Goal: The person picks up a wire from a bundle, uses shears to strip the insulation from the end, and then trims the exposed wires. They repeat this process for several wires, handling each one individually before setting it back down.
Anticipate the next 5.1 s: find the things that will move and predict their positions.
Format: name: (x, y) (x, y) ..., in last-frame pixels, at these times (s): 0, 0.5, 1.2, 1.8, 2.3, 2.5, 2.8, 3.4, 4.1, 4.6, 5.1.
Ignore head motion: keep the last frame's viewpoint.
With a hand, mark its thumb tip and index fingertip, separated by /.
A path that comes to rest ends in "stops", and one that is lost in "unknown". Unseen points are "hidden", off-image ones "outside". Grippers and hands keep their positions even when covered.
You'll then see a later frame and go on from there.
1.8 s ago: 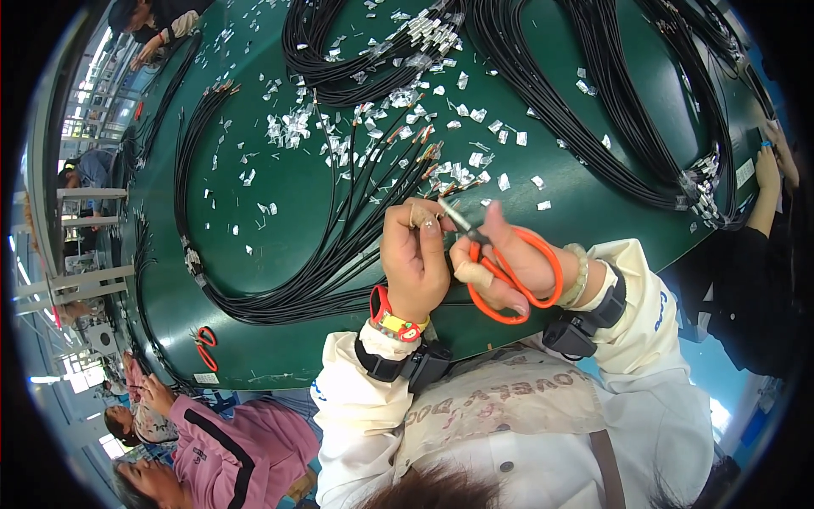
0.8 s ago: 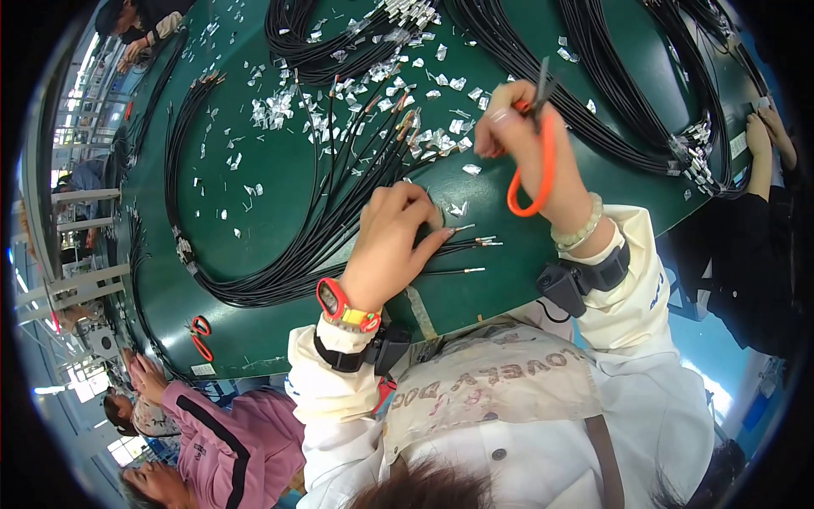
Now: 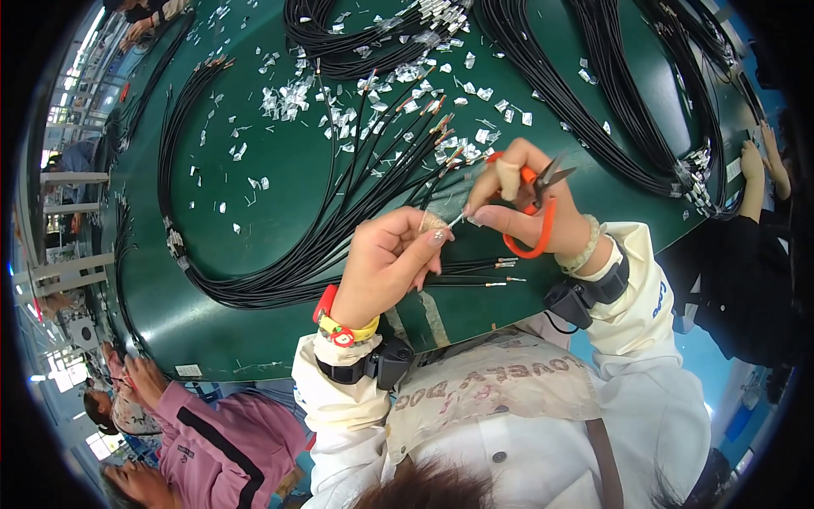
orange-handled shears: (532, 204) (541, 209) (514, 223) (467, 244) (487, 239) (506, 213) (548, 179) (550, 144) (521, 179) (521, 199) (525, 197)
black wire: (450, 224) (456, 223) (413, 208) (419, 214) (458, 221) (438, 194) (491, 185) (509, 141) (496, 175) (455, 202) (465, 202)
left hand: (440, 231)/(447, 239) (442, 223)/(451, 226) (405, 205)/(418, 233) (404, 208)/(422, 238) (446, 218)/(456, 240) (430, 197)/(444, 208) (491, 187)/(500, 189) (501, 151)/(499, 150) (480, 194)/(478, 194) (447, 214)/(445, 207) (454, 212)/(451, 199)
right hand: (479, 221)/(514, 197) (486, 222)/(530, 198) (463, 243)/(491, 211) (435, 272)/(459, 218) (466, 269)/(467, 217) (471, 218)/(477, 183) (509, 173)/(533, 160) (521, 133)/(542, 124) (504, 173)/(526, 167) (479, 207)/(511, 175) (475, 197)/(514, 176)

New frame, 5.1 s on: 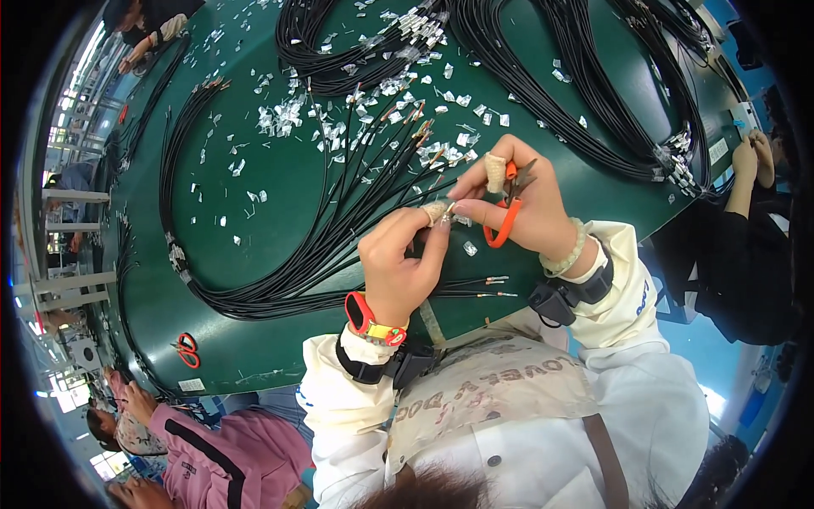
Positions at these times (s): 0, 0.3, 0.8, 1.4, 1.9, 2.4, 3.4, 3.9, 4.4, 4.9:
orange-handled shears: (507, 204) (504, 203) (490, 206) (503, 202) (499, 205) (501, 199) (479, 230) stops
black wire: (449, 210) (448, 212) (428, 216) (435, 212) (437, 206) (440, 223) (408, 231) stops
left hand: (443, 220)/(439, 208) (441, 216)/(439, 210) (419, 219)/(418, 216) (432, 222)/(422, 207) (436, 216)/(428, 205) (435, 220)/(438, 213) (411, 232)/(409, 231) (417, 232)/(409, 232) (412, 224)/(408, 231) (414, 228)/(403, 235)
right hand: (461, 205)/(496, 184) (458, 206)/(497, 183) (446, 210)/(482, 187) (456, 207)/(496, 183) (464, 213)/(489, 213) (459, 228)/(479, 232) (465, 268)/(470, 241) (465, 265)/(469, 230) (457, 268)/(465, 249) (461, 273)/(467, 254)

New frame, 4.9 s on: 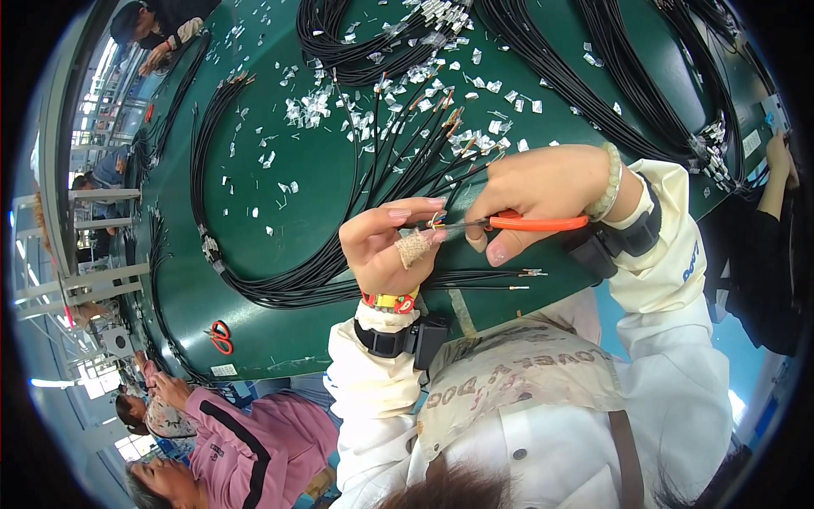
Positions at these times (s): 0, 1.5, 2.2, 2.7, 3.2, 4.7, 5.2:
orange-handled shears: (509, 223) (601, 175) (571, 236) (529, 170) (526, 233) (555, 216) (556, 204)
black wire: (434, 223) (470, 193) stops
black wire: hidden hidden (513, 240) (474, 186) (448, 187) (481, 213) (483, 213)
left hand: (444, 220)/(432, 227) (361, 186)/(355, 187) (508, 256)/(511, 234) (465, 195)/(483, 197) (449, 194)/(466, 196) (474, 224)/(475, 218) (478, 224)/(479, 219)
right hand: (490, 268)/(498, 246) (594, 179)/(564, 199) (530, 238)/(559, 223) (492, 186)/(517, 177) (499, 234)/(523, 209) (500, 197)/(529, 188) (501, 203)/(529, 189)

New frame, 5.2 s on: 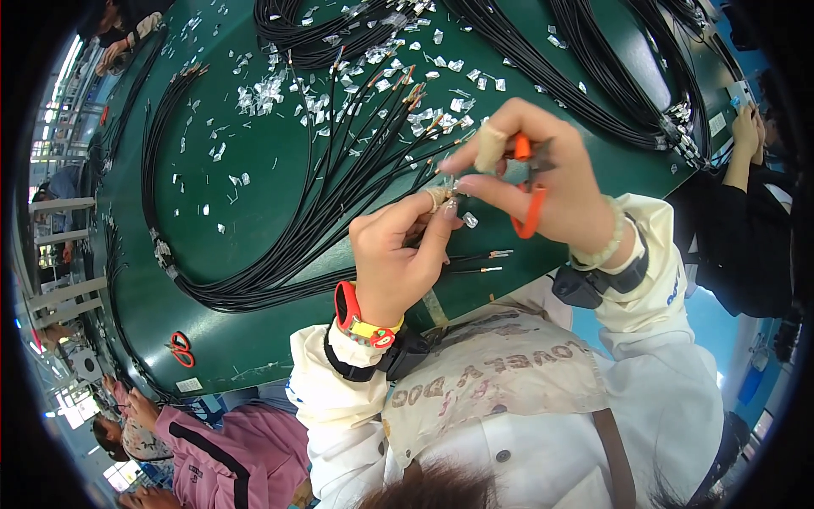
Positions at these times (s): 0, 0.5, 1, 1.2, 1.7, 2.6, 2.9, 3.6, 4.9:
orange-handled shears: (532, 178) (518, 181) (527, 175) (551, 169) (550, 165) (559, 174) (545, 185) (556, 178) (556, 187)
black wire: (452, 193) (460, 196) (486, 218) (481, 209) (473, 206) (473, 212) (475, 212) (475, 211) (464, 214)
left hand: (446, 206)/(447, 201) (448, 211)/(445, 197) (463, 227)/(466, 225) (463, 225)/(465, 220) (457, 215)/(461, 210) (460, 224)/(454, 223) (461, 224)/(456, 223) (460, 226)/(451, 231) (452, 226)/(446, 222)
right hand: (472, 181)/(503, 164) (477, 187)/(502, 165) (498, 221)/(515, 183) (504, 202)/(532, 167) (548, 192)/(527, 118) (554, 197)/(563, 137) (546, 207)/(550, 146) (547, 215)/(530, 136) (490, 217)/(523, 181)

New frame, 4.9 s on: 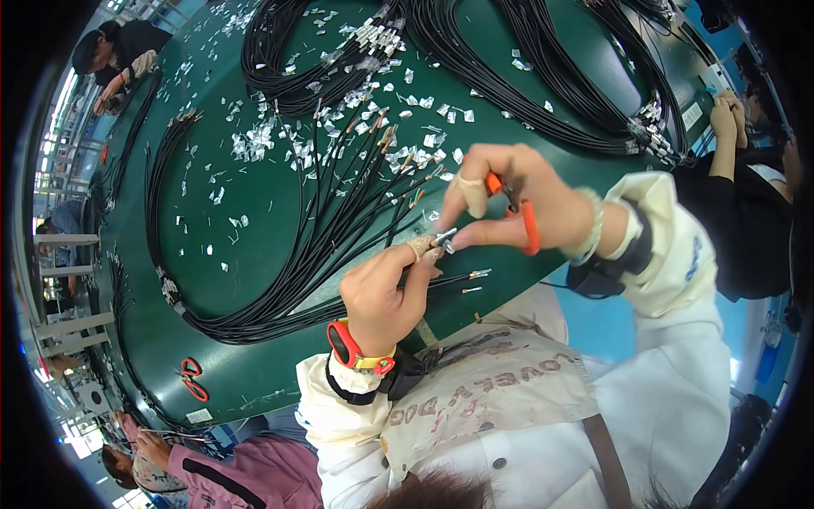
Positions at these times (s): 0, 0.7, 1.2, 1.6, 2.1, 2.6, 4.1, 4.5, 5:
orange-handled shears: (516, 206) (512, 222) (485, 198) (527, 216) (506, 190) (498, 202) (483, 230) (480, 225) (488, 232)
black wire: (438, 241) (452, 242) (440, 261) (440, 242) (414, 216) (407, 207) (414, 240) (417, 246) (429, 246)
left hand: (430, 252)/(423, 249) (429, 261)/(434, 243) (437, 266)/(429, 259) (421, 244)/(424, 239) (411, 228)/(420, 226) (408, 220)/(416, 216) (416, 245)/(413, 228) (419, 250)/(426, 243) (435, 255)/(431, 250)
right hand: (459, 241)/(485, 205) (461, 247)/(498, 215) (451, 230)/(475, 197) (467, 238)/(507, 205) (443, 211)/(482, 184) (445, 209)/(486, 205) (471, 269)/(475, 247) (472, 272)/(478, 247) (468, 242)/(500, 263)

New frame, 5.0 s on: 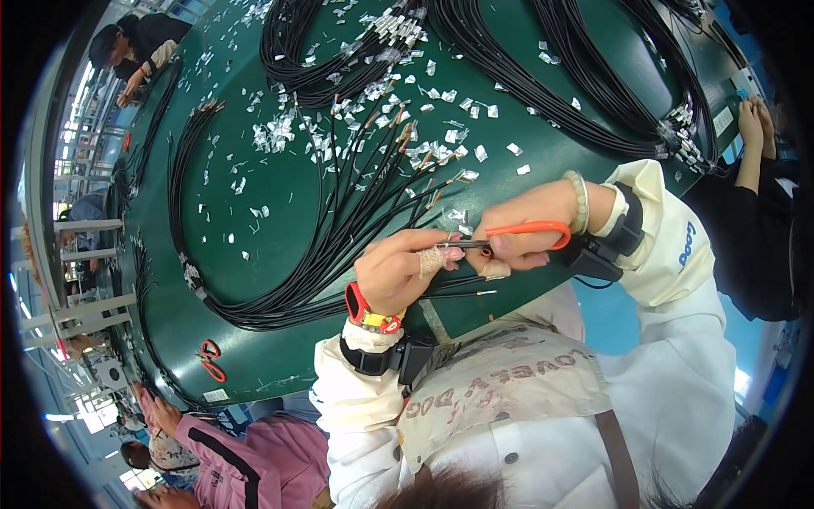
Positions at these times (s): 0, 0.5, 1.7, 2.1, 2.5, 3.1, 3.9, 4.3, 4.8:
orange-handled shears: (506, 237) (533, 239) (481, 190) (494, 199) (485, 182) (458, 172) (450, 235) (437, 237) (425, 175)
black wire: hidden hidden (423, 224) (421, 221) (419, 214) (377, 219) (371, 229) (370, 223) (354, 228)
left hand: (453, 255)/(448, 251) (454, 248)/(446, 249) (432, 238)/(428, 229) (417, 231)/(424, 226) (411, 222)/(421, 228) (367, 225)/(386, 244) (361, 235)/(390, 252) (366, 236)/(391, 237) (342, 236)/(376, 245)
right hand: (484, 248)/(517, 267) (526, 241)/(525, 263) (439, 210)/(470, 184) (449, 217)/(484, 197) (430, 203)/(469, 166) (412, 231)/(412, 162) (428, 269)/(446, 204) (412, 276)/(419, 218) (416, 202)/(357, 129)

